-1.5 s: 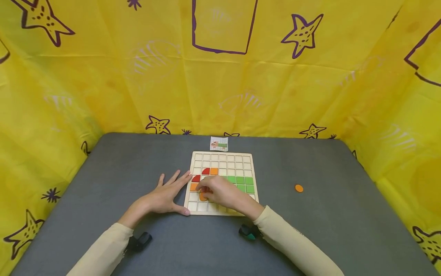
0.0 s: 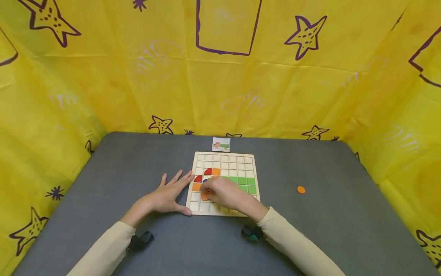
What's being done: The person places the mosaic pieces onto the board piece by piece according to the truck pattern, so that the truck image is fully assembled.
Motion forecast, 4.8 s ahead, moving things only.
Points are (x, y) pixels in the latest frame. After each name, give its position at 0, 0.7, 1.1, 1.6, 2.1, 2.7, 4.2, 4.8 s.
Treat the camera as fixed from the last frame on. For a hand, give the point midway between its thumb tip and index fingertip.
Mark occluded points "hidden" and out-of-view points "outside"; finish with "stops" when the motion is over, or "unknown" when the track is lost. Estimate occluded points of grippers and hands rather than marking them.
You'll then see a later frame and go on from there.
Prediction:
orange round mosaic piece: (301, 189) (301, 189) (301, 189) hidden hidden hidden (286, 191) (272, 189)
right hand: (200, 196) (227, 185) (241, 182) (258, 183) (274, 183) (289, 187) (283, 190) (268, 188)

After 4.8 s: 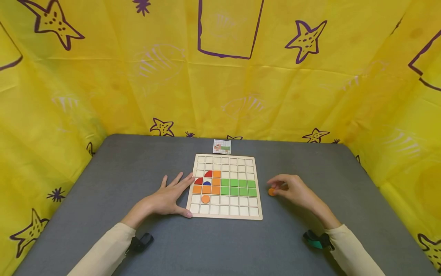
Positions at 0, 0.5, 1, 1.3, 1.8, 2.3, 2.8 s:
orange round mosaic piece: (272, 192) (259, 193) (247, 197) (243, 199) stops
right hand: (268, 190) (255, 191) (243, 196) (239, 199) stops

